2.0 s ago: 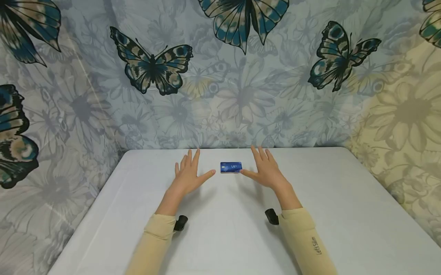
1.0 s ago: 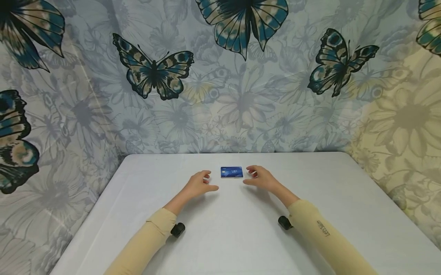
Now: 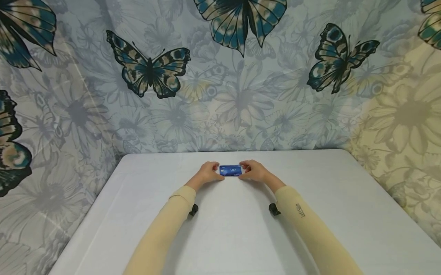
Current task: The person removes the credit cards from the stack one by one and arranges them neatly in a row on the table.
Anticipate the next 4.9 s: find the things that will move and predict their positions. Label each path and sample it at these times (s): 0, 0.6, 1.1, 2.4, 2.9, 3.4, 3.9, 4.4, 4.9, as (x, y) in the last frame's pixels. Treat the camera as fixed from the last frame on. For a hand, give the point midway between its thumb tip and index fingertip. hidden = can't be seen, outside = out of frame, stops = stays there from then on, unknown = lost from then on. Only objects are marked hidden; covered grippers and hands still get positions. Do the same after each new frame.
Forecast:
blue credit card: (231, 170) (230, 170) (230, 169) (226, 167) (222, 174) (214, 185) (199, 194) (180, 200) (165, 203)
left hand: (228, 171) (228, 171) (228, 170) (224, 167) (220, 174) (211, 187) (196, 196) (177, 200) (161, 203)
right hand: (245, 170) (244, 171) (244, 169) (242, 167) (239, 174) (232, 185) (217, 195) (197, 201) (181, 204)

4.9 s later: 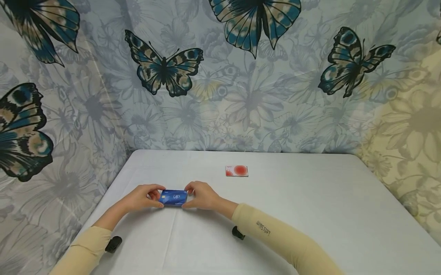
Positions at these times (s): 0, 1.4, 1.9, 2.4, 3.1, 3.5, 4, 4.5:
left hand: (170, 198) (163, 196) (163, 196) (164, 196) (190, 199) (208, 202) (229, 207) (238, 213)
right hand: (189, 200) (182, 200) (183, 199) (186, 199) (202, 200) (223, 201) (244, 205) (254, 208)

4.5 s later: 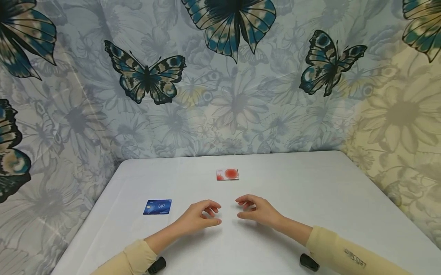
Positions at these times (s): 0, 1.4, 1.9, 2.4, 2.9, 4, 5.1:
left hand: (227, 216) (227, 208) (227, 206) (227, 199) (226, 191) (225, 176) (225, 176)
right hand: (243, 209) (247, 202) (246, 199) (244, 193) (245, 185) (242, 174) (240, 175)

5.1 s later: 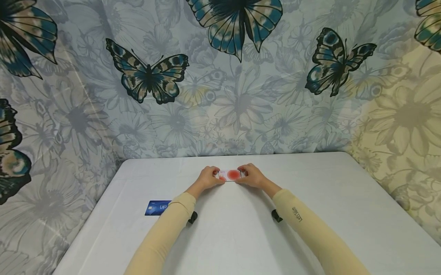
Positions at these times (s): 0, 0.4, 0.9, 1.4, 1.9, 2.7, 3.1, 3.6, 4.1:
white and red credit card: (230, 175) (230, 175) (230, 175) (229, 175) (229, 174) (229, 181) (228, 186) (224, 192) (218, 200)
left hand: (228, 177) (228, 177) (228, 176) (227, 175) (227, 175) (228, 182) (226, 186) (222, 192) (216, 200)
right hand: (243, 176) (243, 175) (243, 175) (242, 175) (243, 175) (244, 182) (242, 188) (239, 193) (233, 202)

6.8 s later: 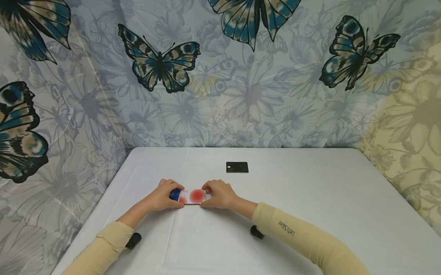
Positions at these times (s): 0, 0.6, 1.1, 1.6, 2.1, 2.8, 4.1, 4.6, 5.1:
left hand: (189, 198) (189, 197) (189, 197) (189, 197) (189, 197) (202, 200) (229, 209) (232, 210) (233, 207)
right hand: (207, 199) (206, 199) (206, 199) (206, 199) (207, 199) (219, 194) (251, 206) (255, 207) (254, 202)

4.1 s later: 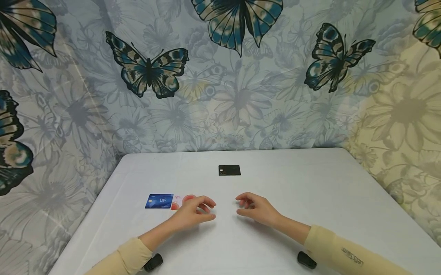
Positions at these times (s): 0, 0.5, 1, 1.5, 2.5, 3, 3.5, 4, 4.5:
left hand: (221, 212) (224, 212) (226, 209) (226, 199) (224, 179) (225, 172) stops
right hand: (243, 207) (246, 208) (246, 203) (244, 196) (242, 179) (243, 172) stops

